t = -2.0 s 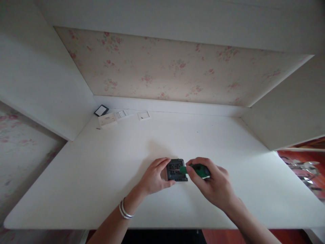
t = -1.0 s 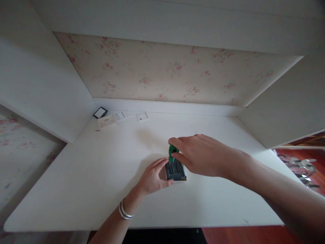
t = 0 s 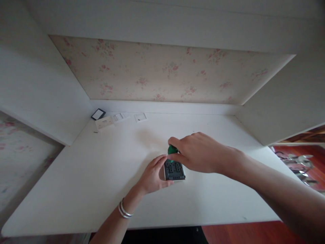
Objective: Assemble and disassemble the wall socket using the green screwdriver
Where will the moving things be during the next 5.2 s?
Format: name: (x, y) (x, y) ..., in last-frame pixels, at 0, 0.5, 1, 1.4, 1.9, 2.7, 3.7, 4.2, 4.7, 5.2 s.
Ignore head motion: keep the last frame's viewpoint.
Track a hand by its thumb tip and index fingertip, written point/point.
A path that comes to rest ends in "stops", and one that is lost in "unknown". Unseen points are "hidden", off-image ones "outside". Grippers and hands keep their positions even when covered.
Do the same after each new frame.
green screwdriver: (172, 152) (176, 153) (178, 157) (181, 154) (176, 152) (172, 154) (186, 154) (213, 153) (231, 160) (194, 179)
left hand: (172, 183)/(168, 158) (171, 182)/(168, 159) (172, 185)/(168, 157) (173, 186)/(167, 157) (172, 185)/(169, 159) (172, 184)/(169, 160) (177, 182)/(179, 161) (177, 186)/(178, 159) (173, 190)/(168, 158) (170, 186)/(169, 160)
right hand: (171, 155)/(176, 149) (170, 157)/(176, 150) (174, 148)/(186, 147) (175, 155)/(184, 153) (168, 155)/(177, 151) (168, 160)/(172, 154) (184, 154)/(186, 153) (224, 144)/(221, 145) (247, 152)/(241, 152) (185, 182)/(180, 164)

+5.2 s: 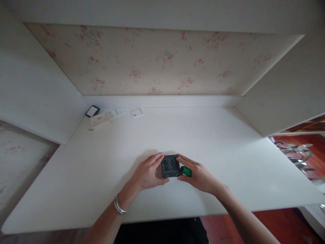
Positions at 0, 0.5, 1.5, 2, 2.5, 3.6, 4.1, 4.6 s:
green screwdriver: (189, 173) (188, 173) (190, 173) (190, 175) (189, 171) (190, 173) (187, 170) (191, 166)
right hand: (181, 177)/(176, 159) (181, 178)/(175, 165) (183, 174)/(175, 167) (184, 174)/(177, 170) (180, 174)/(174, 162) (181, 174)/(175, 163) (180, 178)/(180, 167) (183, 177)/(183, 165)

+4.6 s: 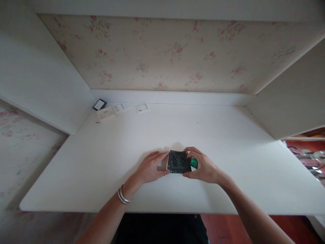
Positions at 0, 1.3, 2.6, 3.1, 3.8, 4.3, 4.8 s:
green screwdriver: (196, 163) (216, 167) (197, 166) (193, 164) (192, 167) (194, 165) (194, 164)
dark grey socket module: (179, 162) (195, 161) (179, 164) (176, 161) stops
white socket back box: (165, 163) (175, 158) (170, 159) (166, 166) (165, 165) stops
left hand: (169, 172)/(170, 153) (169, 162)/(168, 160) (177, 186)/(165, 155) (173, 175)/(167, 151) stops
right hand: (187, 174)/(187, 162) (202, 173)/(207, 165) (187, 177)/(188, 165) (185, 172)/(183, 162) (184, 170)/(178, 153) (186, 169)/(182, 147) (186, 169)/(182, 147)

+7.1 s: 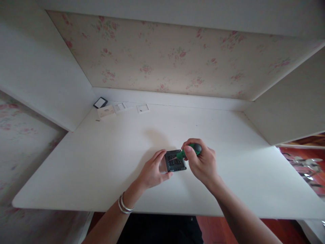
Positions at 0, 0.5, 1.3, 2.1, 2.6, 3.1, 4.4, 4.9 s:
green screwdriver: (183, 153) (182, 154) (179, 154) (180, 154) (189, 157) (185, 153) (178, 153) (176, 151)
left hand: (170, 173)/(168, 151) (170, 173)/(168, 151) (170, 173)/(168, 151) (173, 176)/(168, 153) (177, 177)/(172, 153) (175, 175)/(169, 152) stops
right hand: (185, 146)/(185, 147) (182, 148)/(183, 148) (178, 149)/(181, 148) (179, 145)/(181, 145) (187, 150)/(191, 147) (185, 144)/(189, 142) (177, 146)/(181, 145) (177, 150)/(179, 142)

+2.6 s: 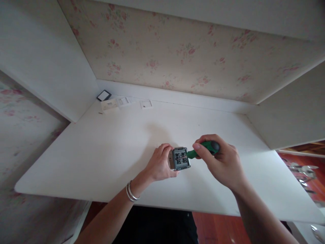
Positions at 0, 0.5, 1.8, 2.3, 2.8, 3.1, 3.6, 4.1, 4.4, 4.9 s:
green screwdriver: (195, 153) (190, 149) (183, 149) (182, 147) (183, 148) (182, 150) (180, 149) (181, 151) (180, 146) (180, 143)
white socket back box: (172, 160) (169, 159) (166, 159) (166, 158) (166, 159) stops
right hand: (194, 146)/(197, 144) (191, 141)/(194, 139) (182, 142)/(186, 141) (183, 146)/(185, 139) (185, 145)/(187, 141) (184, 149)/(185, 144) (182, 152)/(179, 148) (184, 155)/(176, 146) (181, 149)/(175, 140) (179, 147)/(181, 141)

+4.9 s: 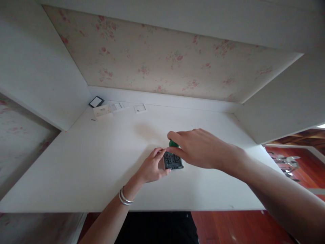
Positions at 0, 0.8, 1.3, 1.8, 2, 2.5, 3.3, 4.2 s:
green screwdriver: (173, 145) (172, 145) (170, 148) (174, 146) (171, 142) (170, 138) (167, 136) (167, 125)
dark grey socket module: (173, 160) (173, 160) (173, 160) (173, 160) (171, 155) (171, 151) (169, 149) (168, 138)
white socket back box: (162, 163) (163, 163) (162, 164) (163, 164) (162, 159) (161, 154) (160, 152) (159, 142)
left hand: (170, 171)/(170, 151) (170, 171)/(169, 151) (170, 171)/(169, 151) (171, 172)/(169, 150) (169, 166)/(167, 145) (168, 162)/(165, 142) (166, 159)/(164, 141) (164, 148)/(162, 132)
right hand: (171, 149)/(173, 143) (170, 151)/(171, 143) (172, 151)/(167, 143) (175, 144)/(170, 134) (174, 139)/(168, 133) (168, 138)/(167, 131) (164, 132)/(161, 124) (164, 119)/(167, 115)

